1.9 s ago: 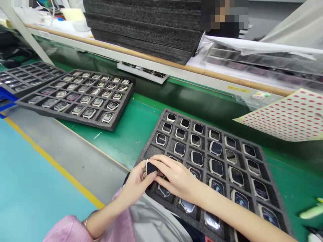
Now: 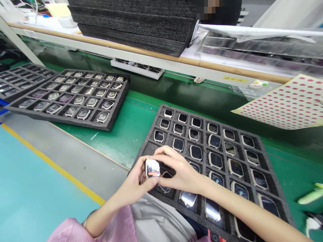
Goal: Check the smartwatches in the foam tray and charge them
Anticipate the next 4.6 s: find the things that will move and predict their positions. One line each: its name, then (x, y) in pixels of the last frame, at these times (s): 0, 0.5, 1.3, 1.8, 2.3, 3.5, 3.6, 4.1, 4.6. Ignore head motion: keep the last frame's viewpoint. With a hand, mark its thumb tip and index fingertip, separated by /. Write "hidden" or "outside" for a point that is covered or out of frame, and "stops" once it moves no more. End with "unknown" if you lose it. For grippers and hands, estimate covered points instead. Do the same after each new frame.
silver smartwatch: (153, 168) (160, 145) stops
silver smartwatch: hidden (145, 169) (148, 178) (149, 178) (159, 175) (157, 166) stops
silver smartwatch: (165, 185) (165, 185) (165, 185) (165, 185) (165, 185) (186, 171) (190, 169) (182, 176) (182, 178)
black charging dock with white cable: (145, 170) (138, 183) hidden hidden hidden (166, 169) (168, 170) (173, 172) hidden
left hand: (157, 177)/(156, 161) (144, 192)/(147, 186) (156, 184)/(154, 181) (156, 180)/(156, 184) (166, 178)/(166, 178) (176, 183)/(171, 169) (180, 183)/(174, 172) (189, 181)/(185, 173) (188, 180)/(186, 179)
right hand: (156, 172)/(150, 159) (147, 169)/(149, 163) (152, 184)/(146, 175) (159, 198)/(161, 175) (169, 194)/(166, 168) (185, 167)/(185, 155) (187, 172)/(184, 159) (186, 181)/(180, 169) (182, 184)/(175, 171)

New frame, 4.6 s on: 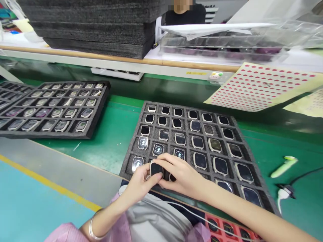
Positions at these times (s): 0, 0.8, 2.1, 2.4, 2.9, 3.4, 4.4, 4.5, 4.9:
silver smartwatch: (157, 171) (156, 174) (155, 181) (157, 176) (157, 172) stops
silver smartwatch: hidden hidden hidden (174, 179) (177, 178) (175, 180) (175, 183) (175, 183) (183, 180)
black charging dock with white cable: hidden hidden hidden (147, 183) (155, 182) (166, 179) stops
left hand: (163, 172)/(164, 171) (162, 175)/(163, 173) (160, 183)/(163, 179) (155, 200)/(155, 180) (163, 196)/(162, 184) (180, 185)/(181, 176) (180, 185)/(181, 183) (180, 184)/(181, 182) (176, 195)/(173, 182)
right hand: (160, 177)/(153, 165) (157, 182)/(153, 166) (157, 189)/(152, 172) (156, 187)/(154, 168) (175, 183)/(178, 176) (175, 186)/(169, 174) (175, 194)/(171, 173) (174, 195)/(171, 173) (179, 191)/(177, 170)

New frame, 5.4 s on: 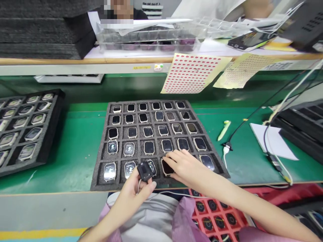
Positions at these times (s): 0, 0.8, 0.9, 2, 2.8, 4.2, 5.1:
silver smartwatch: (168, 167) (155, 171) (155, 171) (157, 174) hidden (165, 166) (165, 166)
silver smartwatch: (189, 163) (189, 163) (189, 163) (189, 163) (188, 161) (170, 175) (174, 177)
black charging dock with white cable: (145, 171) hidden hidden (152, 175) (170, 165) hidden hidden
left hand: (154, 180)/(152, 173) (162, 173)/(162, 172) (163, 173)/(163, 172) (164, 182)/(161, 172) (184, 184)/(178, 169) (178, 180)/(176, 178) (179, 182)/(179, 179)
right hand: (172, 172)/(166, 164) (158, 180)/(152, 166) (158, 181)/(152, 167) (163, 182)/(157, 165) (189, 164)/(181, 155) (172, 187)/(167, 169) (176, 187)/(169, 169)

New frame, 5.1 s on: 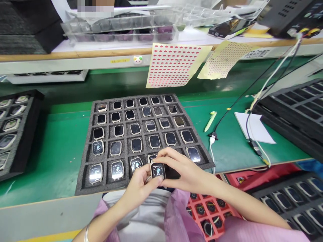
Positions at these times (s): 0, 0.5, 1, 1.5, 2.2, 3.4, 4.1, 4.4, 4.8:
silver smartwatch: (158, 171) (163, 174) (178, 157) stops
silver smartwatch: (193, 155) (193, 155) (197, 156) (168, 173) (166, 175) (167, 177) (197, 157) (195, 152) (195, 152)
black charging dock with white cable: hidden (157, 172) (164, 172) (163, 169) hidden hidden (173, 167) (196, 156) (211, 126)
left hand: (163, 175)/(164, 172) (170, 182)/(169, 171) (173, 183)/(171, 173) (179, 183)/(174, 171) (176, 179)/(176, 177) (178, 182)/(178, 180) (189, 190)/(179, 160) (202, 225)/(184, 164) (93, 173)/(93, 168)
right hand: (160, 181)/(153, 163) (169, 181)/(162, 161) (197, 163)/(189, 151) (177, 180)/(166, 165) (170, 183)/(163, 170) (173, 186)/(166, 168) (203, 172)/(195, 153) (197, 178)/(182, 166) (205, 122)/(208, 127)

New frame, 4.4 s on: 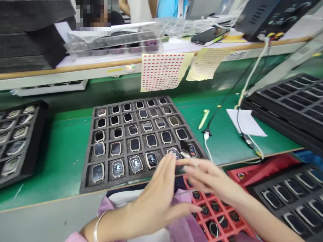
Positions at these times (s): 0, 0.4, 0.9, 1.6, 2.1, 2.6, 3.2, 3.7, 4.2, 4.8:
silver smartwatch: (98, 172) (98, 172) (96, 164) (105, 162) (108, 166) (112, 165) (113, 166) (112, 166) (112, 165) (110, 164)
silver smartwatch: (118, 168) (118, 168) (118, 168) (122, 155) (122, 155) (122, 158) stops
black charging dock with white cable: (185, 148) (199, 123) (192, 120) stops
left hand: (190, 206)/(174, 155) (95, 171)/(94, 167) (95, 158)/(101, 158) (110, 159)/(108, 150) (113, 163)/(110, 151) (118, 161)/(116, 152) (119, 165)/(118, 155) (118, 165)/(117, 155) (118, 164)/(116, 155) (116, 162)/(113, 153)
right hand: (187, 167)/(175, 159) (195, 119)/(198, 123) (117, 165)/(122, 160) (116, 155)/(120, 153) (123, 154)/(118, 144) (124, 159)/(120, 150) (125, 158)/(120, 151) (125, 159)/(120, 152) (124, 159)/(120, 152) (125, 156)/(119, 149)

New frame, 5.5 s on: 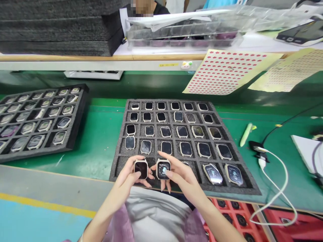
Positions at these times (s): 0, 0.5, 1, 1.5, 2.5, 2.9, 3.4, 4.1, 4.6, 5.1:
silver smartwatch: (141, 169) (133, 170) (130, 167) (142, 174) (146, 171) (146, 172) (147, 172) (147, 172) (145, 168) (143, 171)
silver smartwatch: (163, 169) (160, 169) (151, 166) stops
left hand: (140, 170)/(143, 157) (134, 168)/(136, 157) (136, 168)/(134, 156) (152, 175)/(147, 168) (154, 172)/(151, 163) (155, 174)/(152, 166) (156, 173)/(152, 165) (155, 174)/(152, 165) (153, 171)/(149, 157) (140, 172)/(143, 155)
right hand: (164, 170)/(159, 151) (156, 178)/(156, 151) (163, 169)/(161, 166) (165, 173)/(163, 172) (167, 174)/(158, 158) (169, 177)/(159, 161) (169, 176)/(159, 160) (169, 175)/(160, 158) (171, 169)/(160, 154) (168, 172)/(162, 151)

